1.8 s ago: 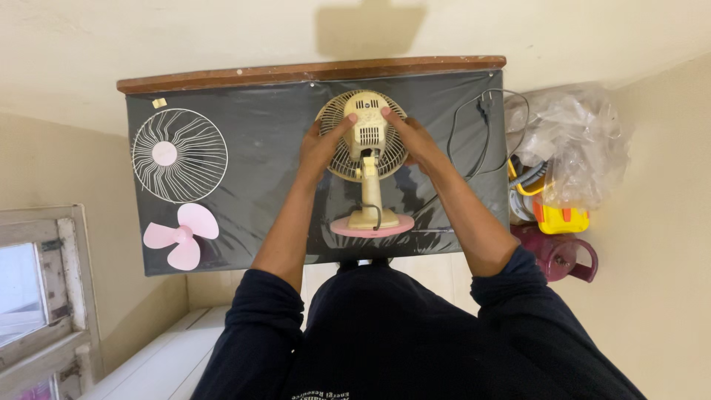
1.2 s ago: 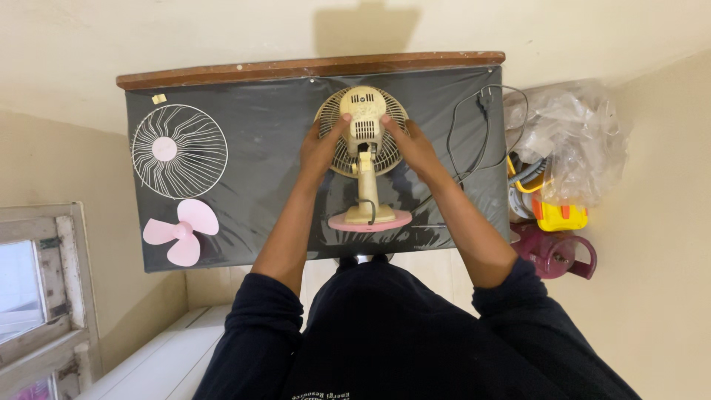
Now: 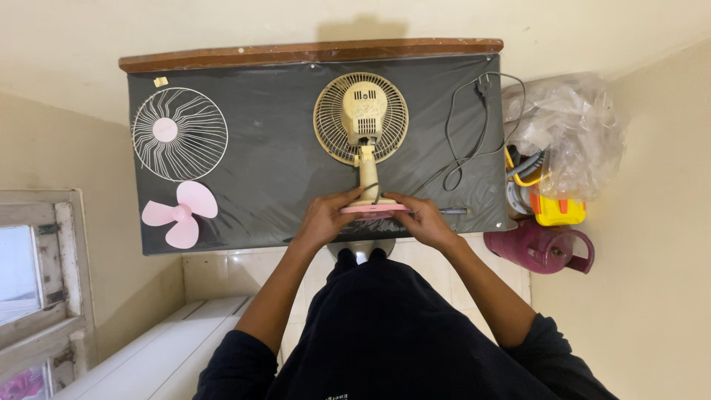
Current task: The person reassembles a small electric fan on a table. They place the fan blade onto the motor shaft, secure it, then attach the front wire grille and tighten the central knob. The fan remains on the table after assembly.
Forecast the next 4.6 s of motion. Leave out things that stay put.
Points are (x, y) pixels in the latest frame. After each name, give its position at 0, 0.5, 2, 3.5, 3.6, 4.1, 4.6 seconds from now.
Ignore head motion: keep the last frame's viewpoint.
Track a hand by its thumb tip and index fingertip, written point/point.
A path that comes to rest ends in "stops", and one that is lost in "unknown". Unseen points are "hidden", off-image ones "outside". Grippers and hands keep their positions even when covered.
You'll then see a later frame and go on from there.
cream desk fan body with pink base: (366, 140) (366, 139) (369, 137) (350, 126) stops
purple-handled screwdriver: (444, 211) (444, 211) (442, 185) (375, 76) (375, 77) (368, 73) (365, 77)
left hand: (359, 215)/(362, 187) (372, 223)/(358, 178) (373, 122)/(352, 95) (361, 117)/(341, 90) stops
right hand: (392, 213)/(385, 192) (402, 214)/(397, 190) (451, 194)/(453, 185) (389, 83)/(383, 74) (389, 85)/(382, 75) (381, 78)/(379, 74) (383, 77)/(385, 78)

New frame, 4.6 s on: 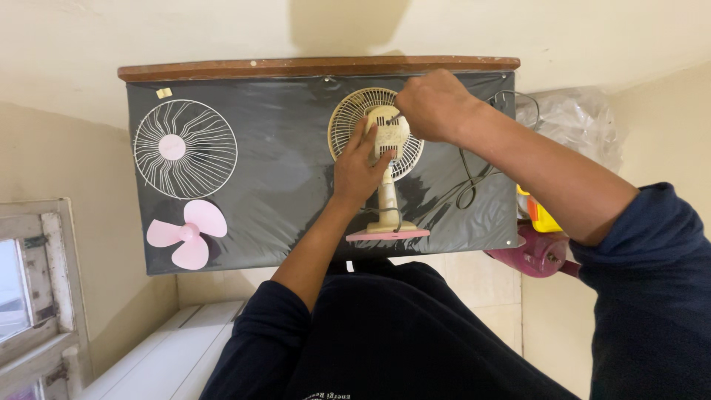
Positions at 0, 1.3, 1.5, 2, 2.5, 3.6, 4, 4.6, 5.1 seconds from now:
left hand: (394, 154)/(373, 126) (393, 151)/(370, 107) (394, 152)/(371, 106) (394, 154)/(372, 107) (395, 153)/(371, 107) (392, 156)/(371, 120) stops
right hand: (420, 116)/(422, 116) (399, 111)/(401, 102) (394, 110)/(409, 107) (407, 108)/(407, 103) (406, 118)/(407, 104) (400, 113)/(415, 113) (408, 117)/(405, 103) (401, 119)/(407, 99) (399, 106)/(415, 108)

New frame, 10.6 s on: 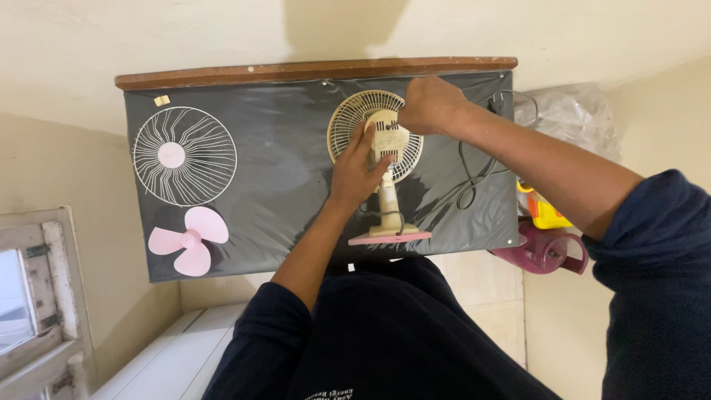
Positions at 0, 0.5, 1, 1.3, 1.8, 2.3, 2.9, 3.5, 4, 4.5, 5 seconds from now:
purple-handled screwdriver: (399, 122) (394, 123) (398, 121) (394, 124) (402, 121) (397, 124) (398, 122) (394, 123) (401, 121) (399, 119) (433, 136)
right hand: (403, 114)/(418, 116) (404, 121)/(413, 117) (414, 127)/(402, 114) (407, 127)/(409, 122) (405, 125)/(413, 103) (397, 120)/(413, 112) (407, 114)/(414, 129) (399, 123)/(410, 117) (413, 124)/(406, 109) (405, 112)/(418, 107) (450, 142)/(454, 144)

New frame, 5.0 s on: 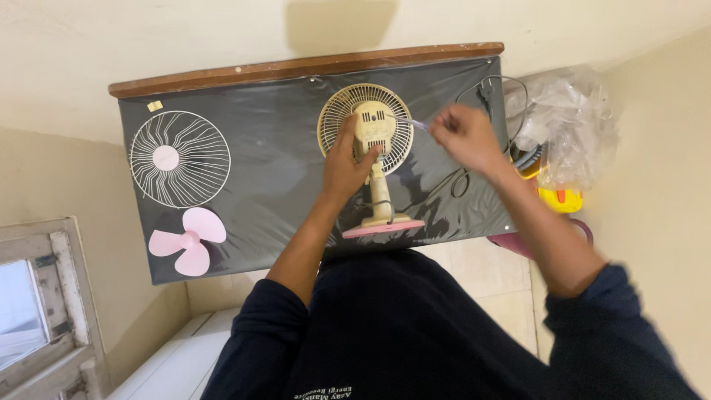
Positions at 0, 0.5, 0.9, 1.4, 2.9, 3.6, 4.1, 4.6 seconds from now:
purple-handled screwdriver: (418, 124) (442, 171) (446, 158) (441, 148) (453, 186) (441, 146) stops
left hand: (379, 148)/(353, 113) (383, 149)/(357, 114) (381, 148)/(356, 115) (381, 148)/(355, 114) (378, 145)/(352, 113) (378, 146)/(349, 115) (361, 145)/(328, 131) (366, 145)/(345, 129)
right hand: (435, 129)/(439, 131) (440, 179)/(447, 178) (442, 166)/(447, 161) (437, 156)/(443, 152) (448, 196)/(454, 189) (437, 155)/(443, 148) (398, 133)/(422, 122) (389, 133)/(408, 122)

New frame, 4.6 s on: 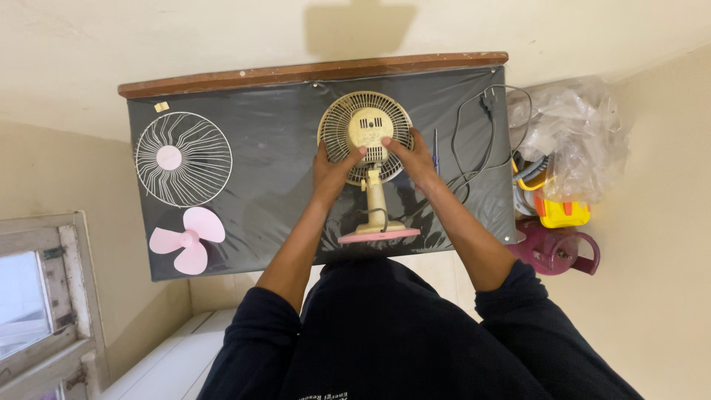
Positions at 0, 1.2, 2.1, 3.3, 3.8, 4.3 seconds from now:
cream desk fan body with pink base: (372, 164) (358, 148) (353, 147) (352, 153) (349, 148) (349, 155)
left hand: (362, 150)/(344, 134) (356, 176)/(298, 121) (347, 202)/(279, 133) (364, 214)/(304, 166) (357, 204)/(317, 168) (320, 199)/(298, 145)
right hand: (387, 139)/(408, 128) (379, 168)/(417, 111) (370, 202)/(420, 119) (399, 171)/(441, 113) (407, 139)/(411, 109) (393, 209)/(406, 174)

